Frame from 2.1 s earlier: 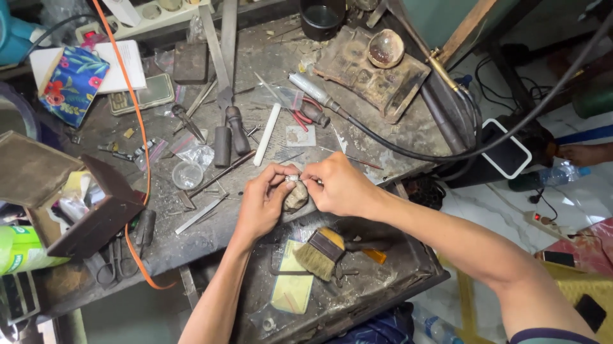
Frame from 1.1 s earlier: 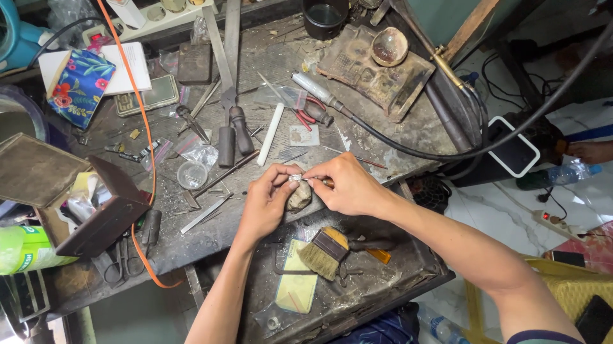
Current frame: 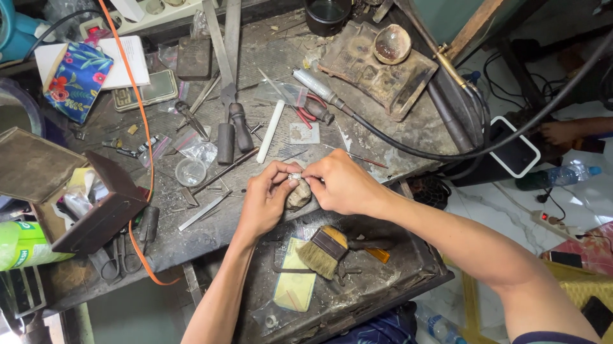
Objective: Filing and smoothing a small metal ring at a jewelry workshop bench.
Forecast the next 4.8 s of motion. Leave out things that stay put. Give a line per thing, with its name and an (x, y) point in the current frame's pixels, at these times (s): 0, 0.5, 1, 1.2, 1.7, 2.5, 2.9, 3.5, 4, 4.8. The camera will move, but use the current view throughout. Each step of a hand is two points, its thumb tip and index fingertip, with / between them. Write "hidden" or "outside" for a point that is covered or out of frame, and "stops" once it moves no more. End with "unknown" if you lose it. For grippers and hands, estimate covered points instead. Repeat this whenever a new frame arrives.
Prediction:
small hand graver with brass collar: (315, 179) (316, 177) (318, 172) (323, 182) (329, 184) (331, 182) (328, 175) (320, 179) stops
left hand: (295, 179)/(299, 170) (294, 180)/(298, 170) (285, 172)/(295, 154) (288, 178)/(299, 158) (295, 180)/(306, 161) (298, 178)/(309, 157) (297, 177)/(299, 166) (295, 183)/(297, 171) stops
right hand: (309, 178)/(314, 190) (310, 178)/(310, 185) (298, 169)/(295, 168) (300, 178)/(300, 178) (307, 181)/(307, 180) (310, 177)/(310, 178) (319, 181)/(308, 171) (315, 184)/(304, 180) stops

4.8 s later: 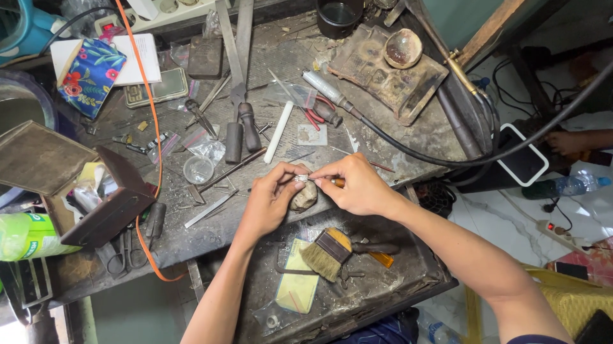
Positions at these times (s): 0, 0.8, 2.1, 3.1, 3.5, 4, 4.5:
right hand: (322, 183)/(310, 182) (319, 177)/(317, 185) (317, 181)/(325, 193) (319, 181)/(314, 184) (320, 182)/(311, 182) (320, 181)/(310, 182) (320, 179)/(320, 186)

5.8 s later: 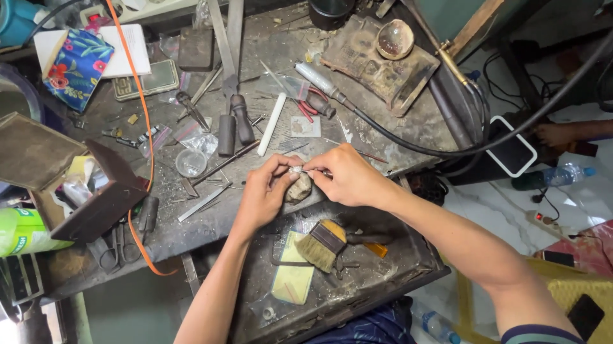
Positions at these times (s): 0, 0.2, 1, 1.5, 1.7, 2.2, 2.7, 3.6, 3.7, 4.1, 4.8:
small hand graver with brass collar: (318, 171) (319, 171) (320, 172) (319, 170) (318, 171) (316, 169) (307, 170) (304, 170) (315, 169) (312, 170) (306, 171)
right hand: (314, 172)/(311, 179) (315, 172)/(306, 175) (314, 171)/(305, 175) (312, 169)/(309, 174) (312, 170)/(312, 177) (310, 173)/(315, 185) (314, 176)/(322, 188) (316, 177)/(323, 184) (310, 166)/(320, 175) (315, 176)/(324, 181) (313, 172)/(322, 186)

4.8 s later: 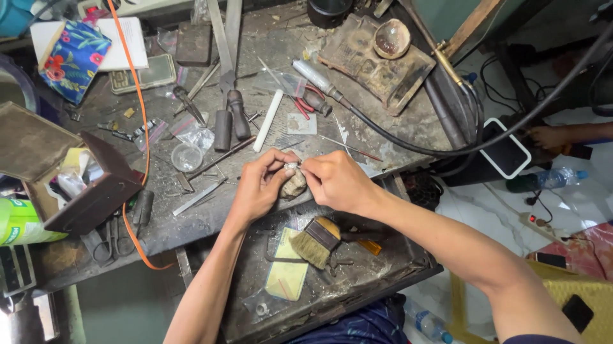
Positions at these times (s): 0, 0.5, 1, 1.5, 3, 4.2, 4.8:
small hand graver with brass collar: (302, 167) (315, 168) (315, 167) (315, 167) (310, 162) (301, 165) (314, 173)
right hand: (309, 169)/(317, 182) (310, 169)/(301, 170) (308, 167)/(297, 167) (307, 167)/(297, 168) (304, 165)/(311, 172) (308, 169)/(314, 178) (314, 166)/(300, 165)

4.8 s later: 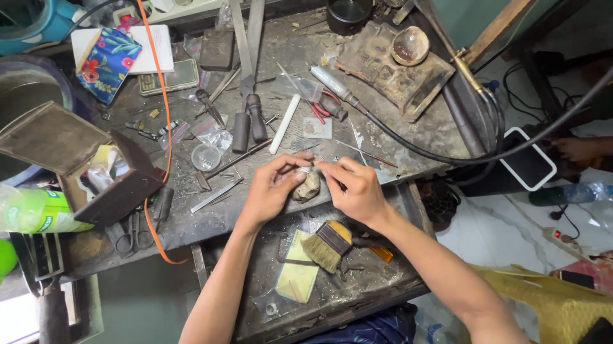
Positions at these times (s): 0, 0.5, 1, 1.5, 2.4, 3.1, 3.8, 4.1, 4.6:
small hand graver with brass collar: (328, 177) (340, 176) (335, 176) (335, 177) (336, 177) (330, 182) (330, 178) stops
right hand: (328, 170)/(315, 168) (334, 174)/(314, 171) (334, 177)/(313, 168) (333, 178)/(312, 169) (333, 180)/(316, 172) (316, 191)/(311, 173) (323, 175)/(312, 171) stops

